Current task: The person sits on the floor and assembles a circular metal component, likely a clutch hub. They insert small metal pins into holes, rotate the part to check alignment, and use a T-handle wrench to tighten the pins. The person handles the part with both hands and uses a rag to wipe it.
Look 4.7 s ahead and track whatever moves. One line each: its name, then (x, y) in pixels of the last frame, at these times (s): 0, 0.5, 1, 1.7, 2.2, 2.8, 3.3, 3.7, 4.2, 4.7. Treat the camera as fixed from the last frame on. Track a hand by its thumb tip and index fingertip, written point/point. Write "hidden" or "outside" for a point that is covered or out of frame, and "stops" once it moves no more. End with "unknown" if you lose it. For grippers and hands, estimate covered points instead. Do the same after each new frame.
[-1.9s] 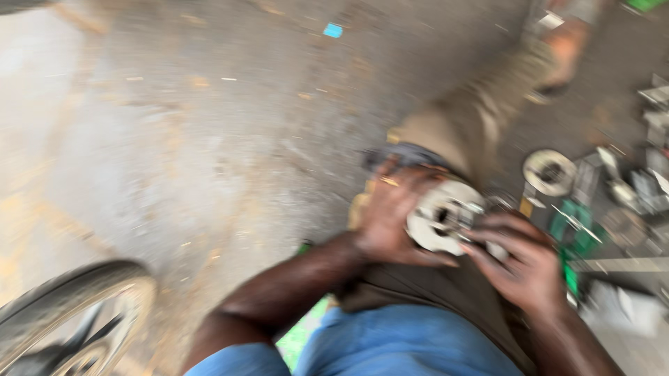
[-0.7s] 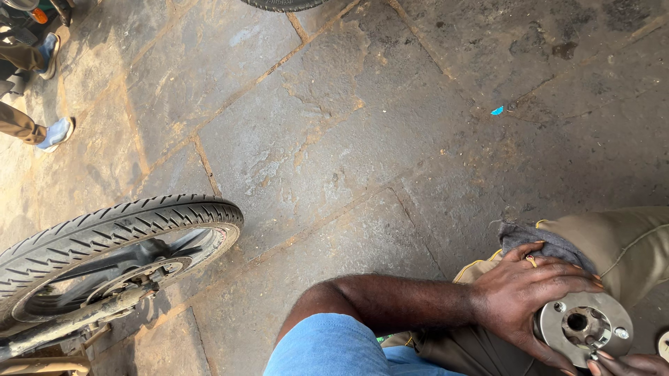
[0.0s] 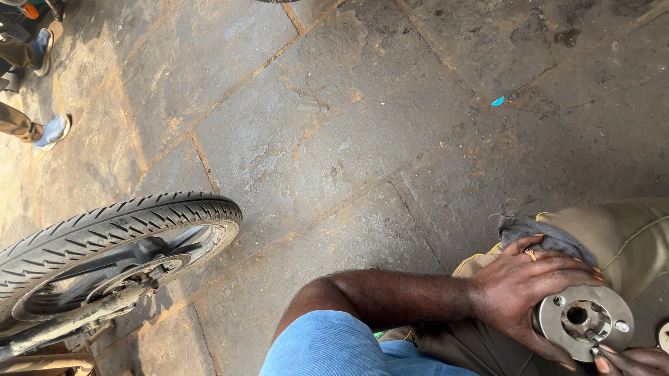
round metal clutch hub: (585, 323) (582, 320) (587, 324) (562, 322) (552, 319) (540, 317) (541, 315) (540, 315) (538, 313) (529, 291)
small metal screw: (596, 350) (587, 344) (595, 348) (576, 354) hidden hidden hidden hidden hidden hidden
small metal screw: hidden hidden hidden outside (565, 314) (544, 302) (542, 303) (544, 302) (541, 299) (525, 284)
small metal screw: (621, 326) (617, 326) (623, 328) (602, 331) hidden hidden hidden hidden hidden hidden
left hand: (557, 368)/(597, 282) (547, 361)/(587, 282) (555, 366)/(592, 286) (543, 373)/(576, 287) (544, 366)/(575, 284) (545, 358)/(578, 281) (546, 366)/(579, 280) (548, 362)/(580, 280) (548, 356)/(578, 279) (531, 341)/(557, 267)
right hand: (579, 342)/(583, 325) (570, 326)/(572, 311) (576, 324)/(576, 311) outside (565, 321)/(575, 313) (538, 315)/(550, 313) (545, 316)/(555, 306) (539, 313)/(553, 306) (540, 309)/(548, 301) (517, 308)/(525, 292)

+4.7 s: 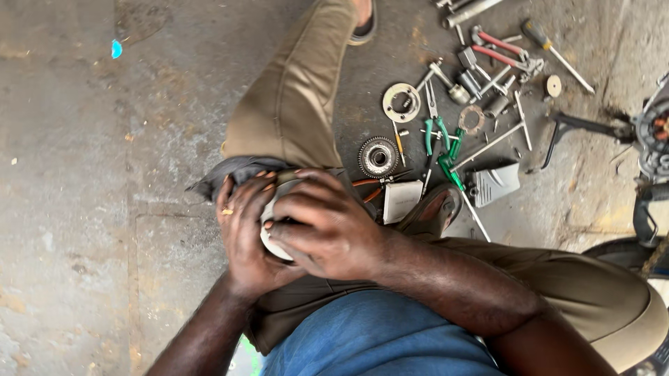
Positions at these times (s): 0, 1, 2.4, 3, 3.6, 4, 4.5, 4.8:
round metal clutch hub: (280, 221) (269, 206) (305, 223) (309, 217) (319, 207) (322, 205) stops
T-handle wrench with black grip: (434, 155) (434, 155) hidden hidden (373, 249) (350, 276) (336, 289) (333, 288)
small metal screw: hidden hidden (336, 234) (341, 226) (345, 219) stops
small metal screw: (268, 227) hidden (279, 240) (282, 229) (277, 250) (276, 249) (273, 254) (271, 255)
small metal screw: hidden hidden (321, 205) (329, 195) (338, 187) stops
left hand: (321, 246)/(271, 187) (299, 246)/(254, 190) (330, 261)/(275, 197) (334, 252)/(281, 190) (343, 243)/(292, 176) (347, 242)/(294, 174) stops
right hand: (284, 247)/(272, 235) (279, 266)/(268, 246) (432, 143)/(444, 134) (464, 146)/(458, 145) (391, 225)/(396, 182) (374, 243)/(372, 198) (345, 267)/(337, 211) (353, 286)/(344, 182)

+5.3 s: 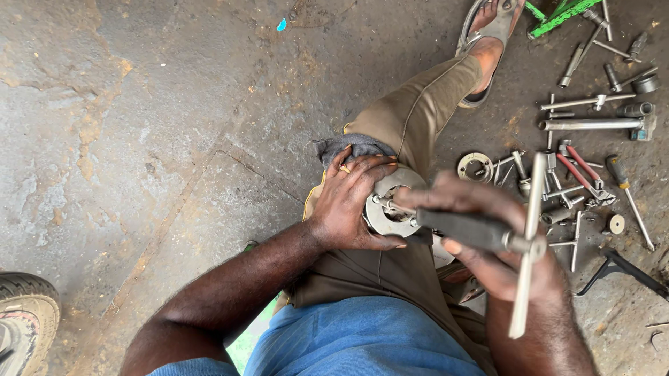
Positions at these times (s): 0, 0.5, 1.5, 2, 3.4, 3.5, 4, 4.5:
T-handle wrench with black grip: (463, 229) (460, 221) (452, 227) (443, 243) (564, 196) (547, 194) (512, 209) (517, 204)
small metal screw: hidden hidden hidden hidden (418, 194) (425, 192) (431, 190) (431, 189)
right hand: (436, 253)/(444, 190) (425, 231)/(458, 174) (416, 253)/(446, 195) (416, 252)/(423, 203) (555, 202)/(564, 180) (545, 207)/(558, 185) (506, 228)/(542, 182) (488, 219)/(542, 177)

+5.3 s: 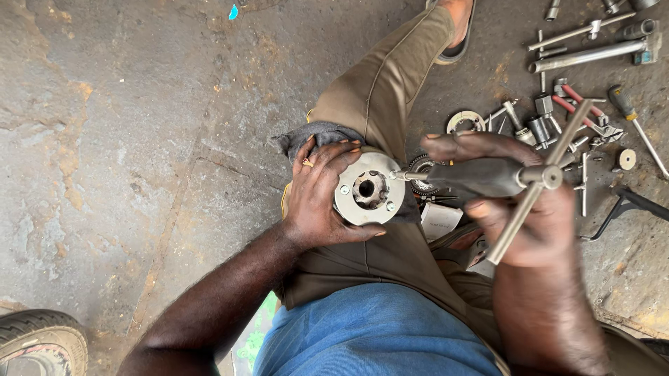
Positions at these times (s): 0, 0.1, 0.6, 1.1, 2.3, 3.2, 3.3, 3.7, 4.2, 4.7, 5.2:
T-handle wrench with black grip: (477, 176) (478, 180) (483, 186) (477, 184) (479, 187) (465, 195) (473, 188) (484, 184) (473, 194) (478, 188) (478, 192)
right hand: (459, 199)/(463, 140) (492, 215)/(530, 184) (470, 211)/(485, 153) (458, 212)/(550, 140) (487, 219)/(561, 159) (452, 209)/(453, 167) (459, 205)/(471, 161) (463, 198)/(541, 150) (465, 213)/(459, 173) (468, 206)/(478, 145) (460, 212)/(459, 177)

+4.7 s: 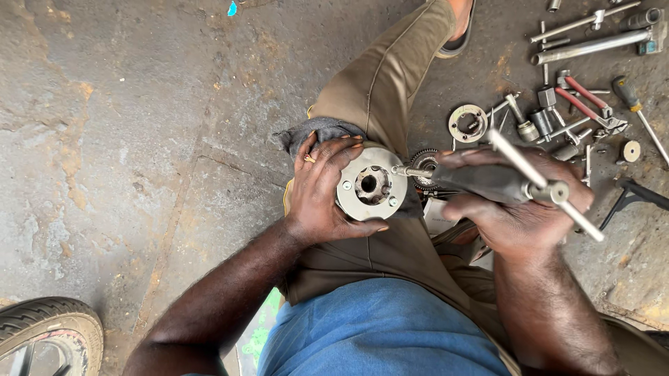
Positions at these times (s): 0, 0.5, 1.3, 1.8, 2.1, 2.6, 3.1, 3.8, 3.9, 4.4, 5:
round metal clutch hub: (371, 184) (370, 184) (371, 184) (371, 185) (371, 184) (370, 184) (370, 185) (366, 185) (364, 187) (346, 184) (340, 176)
T-handle wrench with black grip: (481, 182) (481, 186) (502, 213) (500, 212) (490, 225) (497, 223) (488, 239) (470, 229) (465, 231) (455, 217) (435, 233)
small metal screw: (393, 202) (392, 202) (392, 202) (392, 202) (393, 202) (394, 202) (393, 201) (388, 203) (392, 203) (431, 202) (438, 208)
small metal screw: (347, 185) (346, 185) (346, 185) (346, 185) (346, 185) (345, 185) (345, 186) (342, 187) (339, 187) (320, 185) (318, 184)
small metal screw: (395, 170) (395, 169) (395, 169) (395, 170) (394, 170) (395, 170) (394, 170) (379, 170) (377, 170) (367, 169) (358, 166)
left hand: (382, 228)/(358, 148) (382, 227)/(358, 147) (382, 227)/(357, 147) (382, 229)/(358, 148) (381, 227)/(359, 146) (380, 226)/(357, 148) (382, 229)/(357, 148) (376, 227)/(353, 150) (374, 227)/(354, 151) (359, 215)/(331, 148) (352, 195)/(320, 136)
right hand: (471, 200)/(481, 138) (463, 206)/(462, 170) (517, 219)/(515, 188) (539, 223)/(514, 193) (478, 255)/(477, 196) (478, 255)/(491, 193) (459, 251)/(465, 208) (450, 241)/(493, 219) (453, 250)/(508, 215) (466, 255)/(497, 239) (514, 309)/(495, 247)

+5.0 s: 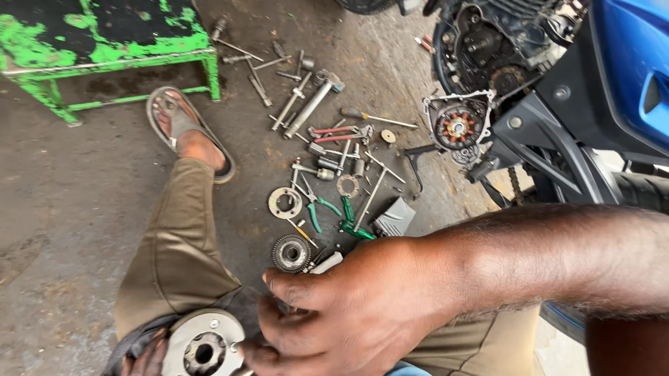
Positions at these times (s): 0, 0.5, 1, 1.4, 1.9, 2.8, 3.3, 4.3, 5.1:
round metal clutch hub: (205, 349) (210, 350) (227, 344) (229, 338) stops
T-handle wrench with black grip: (247, 368) (266, 348) (306, 333) (315, 306) (364, 298) (331, 294) (352, 276) (341, 285) (329, 281)
small metal screw: (234, 348) (233, 354) (237, 352) (239, 351) (270, 321) (256, 333) (273, 318) (264, 324) (254, 331)
small metal screw: outside outside (199, 367) (210, 358) (214, 354) (208, 359) (210, 354) stops
small metal screw: (214, 324) (220, 322) (228, 316) (236, 311) stops
left hand: (231, 350)/(156, 338) (240, 359)/(168, 339) (262, 362)/(193, 327) (276, 366)/(194, 321) (269, 354)/(192, 317) (265, 358)/(186, 321) (263, 354)/(190, 319) stops
right hand: (349, 352)/(291, 333) (283, 373)/(266, 346) (336, 374)/(342, 305) (360, 320)/(331, 299) (427, 271)/(408, 307) (397, 297)/(372, 282) (419, 265)/(389, 291) (398, 237)/(373, 261) (380, 285)/(352, 268)

